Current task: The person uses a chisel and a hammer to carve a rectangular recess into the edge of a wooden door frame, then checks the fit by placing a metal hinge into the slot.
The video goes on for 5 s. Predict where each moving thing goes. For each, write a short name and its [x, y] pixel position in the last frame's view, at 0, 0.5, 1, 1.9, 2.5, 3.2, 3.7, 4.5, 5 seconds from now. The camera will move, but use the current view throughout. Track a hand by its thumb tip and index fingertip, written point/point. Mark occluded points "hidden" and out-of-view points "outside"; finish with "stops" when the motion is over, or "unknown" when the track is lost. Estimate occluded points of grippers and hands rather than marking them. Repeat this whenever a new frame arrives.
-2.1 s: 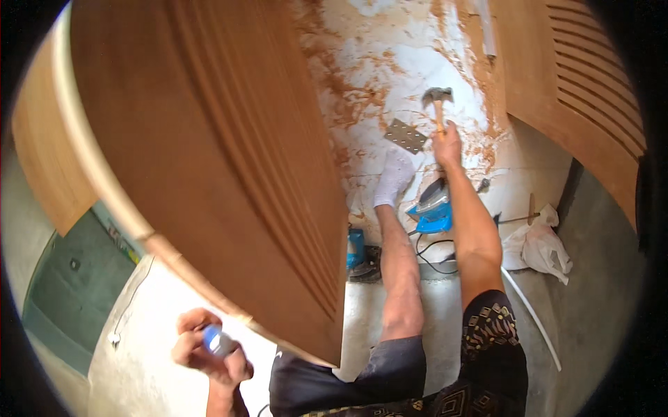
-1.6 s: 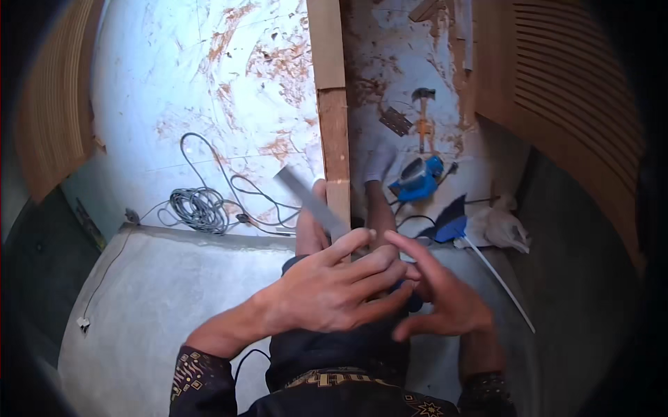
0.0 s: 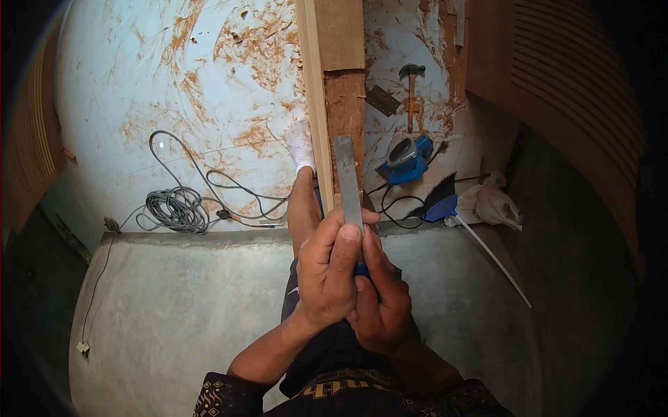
chisel with blue handle: [352, 212] [349, 211] [350, 205] [348, 193] [348, 213] [346, 211] [347, 201] [346, 193] [344, 186]
left hand: [349, 221]/[367, 212] [345, 228]/[360, 222] [346, 222]/[362, 219] [346, 206]/[364, 210] [345, 226]/[361, 230] [345, 224]/[363, 229] [343, 217]/[358, 222] [343, 200]/[358, 209] [344, 198]/[359, 210]
right hand: [362, 276]/[368, 227] [358, 280]/[363, 232] [360, 276]/[362, 230] [368, 269]/[367, 217] [359, 281]/[358, 239] [361, 278]/[355, 238] [363, 271]/[359, 227] [365, 263]/[364, 217] [363, 263]/[360, 214]

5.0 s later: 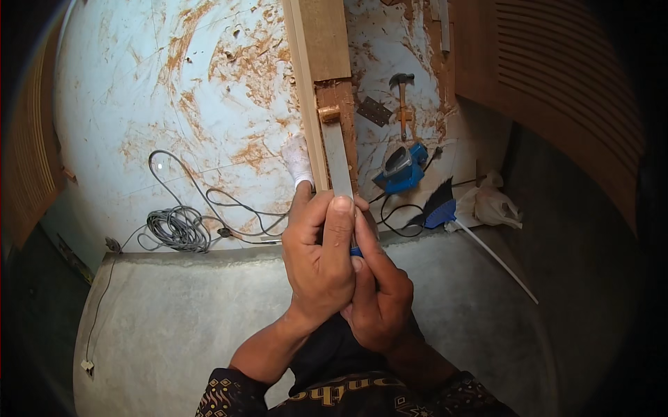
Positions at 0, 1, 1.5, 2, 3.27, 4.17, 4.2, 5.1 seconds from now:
chisel with blue handle: [342, 192] [346, 188] [342, 173] [348, 169] [360, 214] [361, 218] [362, 220] [356, 196]
left hand: [342, 202]/[358, 214] [344, 196]/[362, 211] [341, 186]/[360, 201] [348, 186]/[361, 189] [355, 233]/[370, 247] [356, 233]/[371, 248] [356, 235]/[371, 250] [353, 224]/[369, 244]
right hand: [365, 265]/[360, 218] [368, 262]/[363, 214] [367, 261]/[369, 209] [372, 250]/[370, 207] [374, 271]/[376, 228] [373, 271]/[374, 227] [374, 274]/[375, 231] [374, 265]/[374, 221]

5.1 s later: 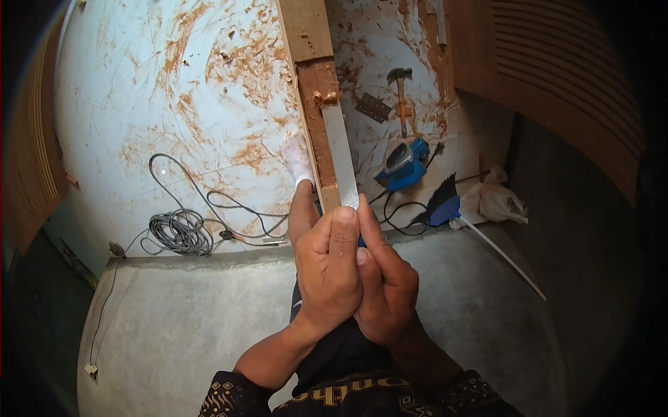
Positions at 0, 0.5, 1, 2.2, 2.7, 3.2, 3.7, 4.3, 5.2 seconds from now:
chisel with blue handle: [347, 188] [352, 196] [347, 185] [346, 168] [344, 156] [348, 165] [349, 166] [348, 175] [343, 165]
left hand: [344, 217]/[364, 239] [347, 220]/[365, 243] [344, 214]/[362, 240] [350, 205]/[360, 241] [342, 183]/[366, 221] [344, 197]/[358, 235] [344, 194]/[358, 231] [345, 196]/[359, 222] [355, 192]/[364, 219]
right hand: [369, 260]/[367, 213] [369, 265]/[367, 218] [366, 258]/[364, 210] [365, 247]/[361, 200] [365, 236]/[359, 188] [366, 242]/[362, 194] [364, 239]/[363, 189] [365, 240]/[365, 187] [370, 235]/[369, 184]

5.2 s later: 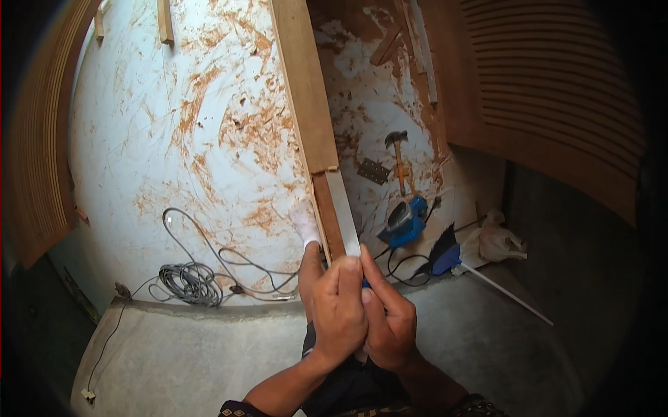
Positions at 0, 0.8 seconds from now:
chisel with blue handle: [351, 241] [418, 251]
left hand: [360, 263]/[368, 281] [343, 191]/[331, 182]
right hand: [373, 293]/[371, 254] [416, 290]/[418, 253]

